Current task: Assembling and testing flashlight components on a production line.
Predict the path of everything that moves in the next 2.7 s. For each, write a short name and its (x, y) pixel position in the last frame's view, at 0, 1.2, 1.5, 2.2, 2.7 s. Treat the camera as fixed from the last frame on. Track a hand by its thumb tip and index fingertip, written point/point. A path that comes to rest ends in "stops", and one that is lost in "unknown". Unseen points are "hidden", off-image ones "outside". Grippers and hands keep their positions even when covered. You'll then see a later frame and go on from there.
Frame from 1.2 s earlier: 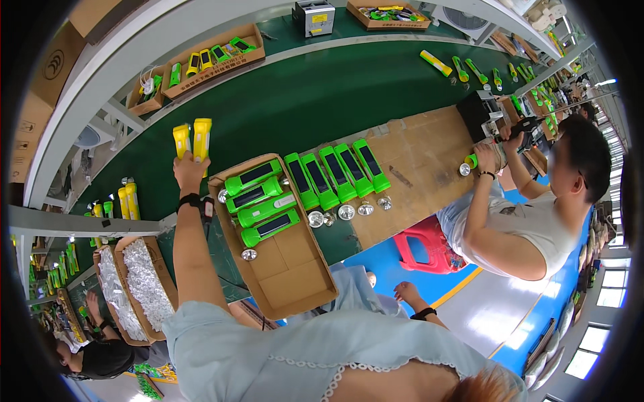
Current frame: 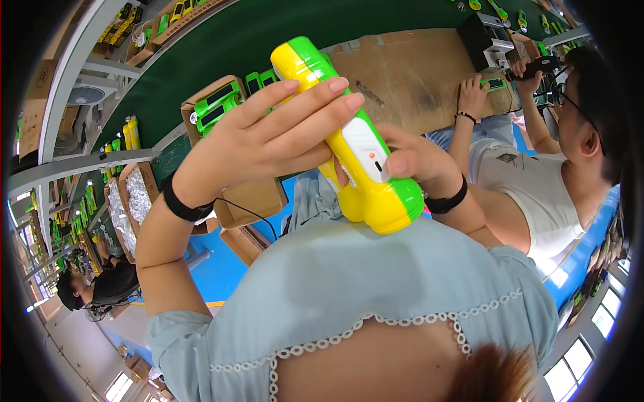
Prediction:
pair of green and yellow flashlights: (352, 141) (379, 81) (367, 67) (383, 70) (368, 74)
left hand: (323, 130)/(315, 134) (285, 190)/(281, 183) (287, 201)/(283, 194) (275, 207)/(277, 199) (259, 201)/(257, 194)
right hand: (381, 167)/(331, 156) (368, 90)/(387, 91) (357, 84)/(378, 78) (389, 69)/(389, 64) (348, 125)/(349, 119)

